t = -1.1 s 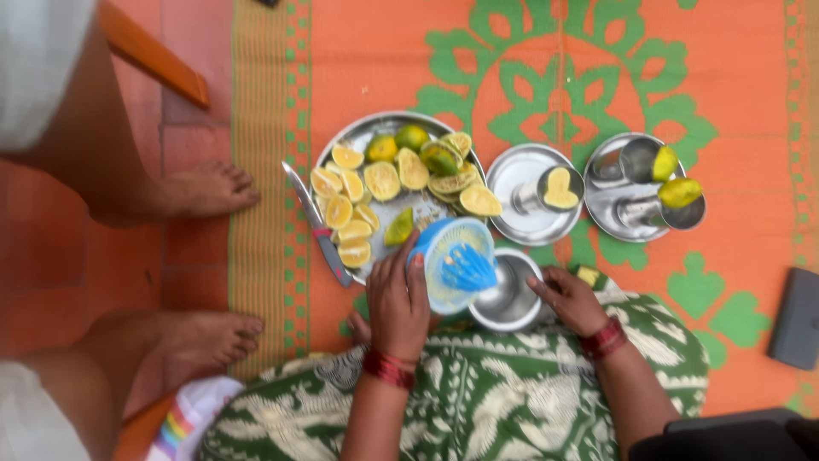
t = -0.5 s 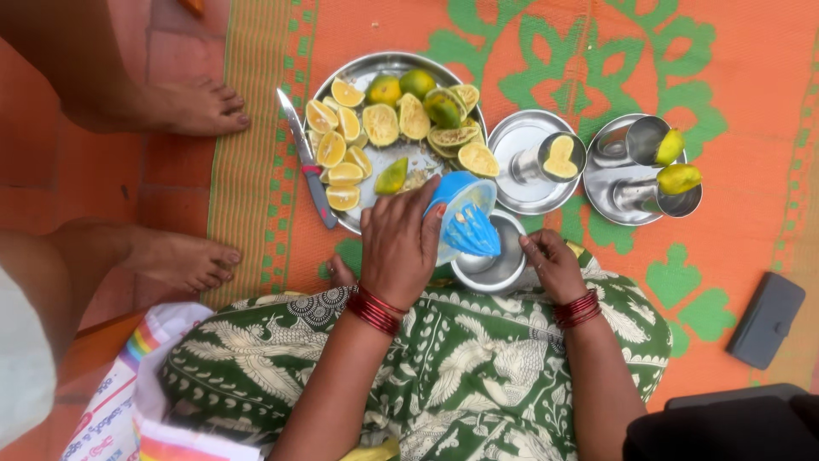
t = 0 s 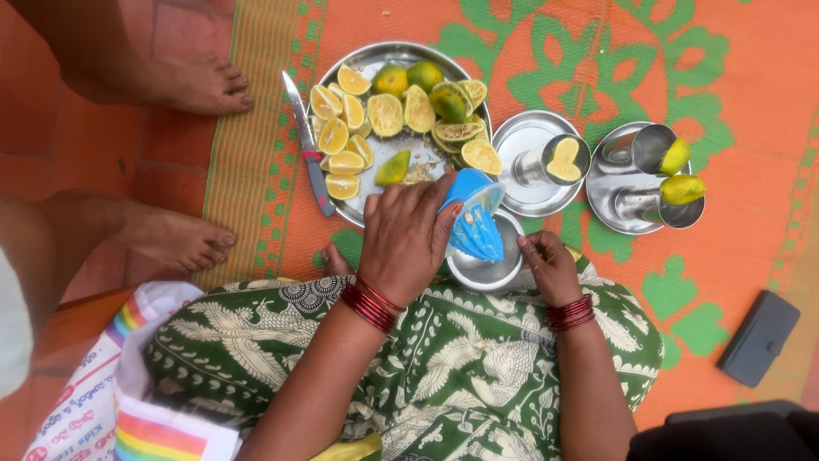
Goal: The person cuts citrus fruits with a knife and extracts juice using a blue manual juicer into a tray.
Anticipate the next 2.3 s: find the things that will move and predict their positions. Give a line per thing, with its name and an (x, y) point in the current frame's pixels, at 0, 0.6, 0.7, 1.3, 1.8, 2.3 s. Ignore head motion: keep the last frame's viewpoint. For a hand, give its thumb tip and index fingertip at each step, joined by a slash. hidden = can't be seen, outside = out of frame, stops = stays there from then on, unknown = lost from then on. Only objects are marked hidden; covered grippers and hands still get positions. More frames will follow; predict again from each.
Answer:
blue manual citrus juicer: (468, 219) (472, 229) (474, 230) (480, 234) (486, 236) (490, 235)
left hand: (456, 209)/(448, 170) (469, 226)/(459, 187) (473, 230)/(462, 190) (483, 238)/(472, 194) (493, 245)/(480, 196) (498, 248)/(487, 196)

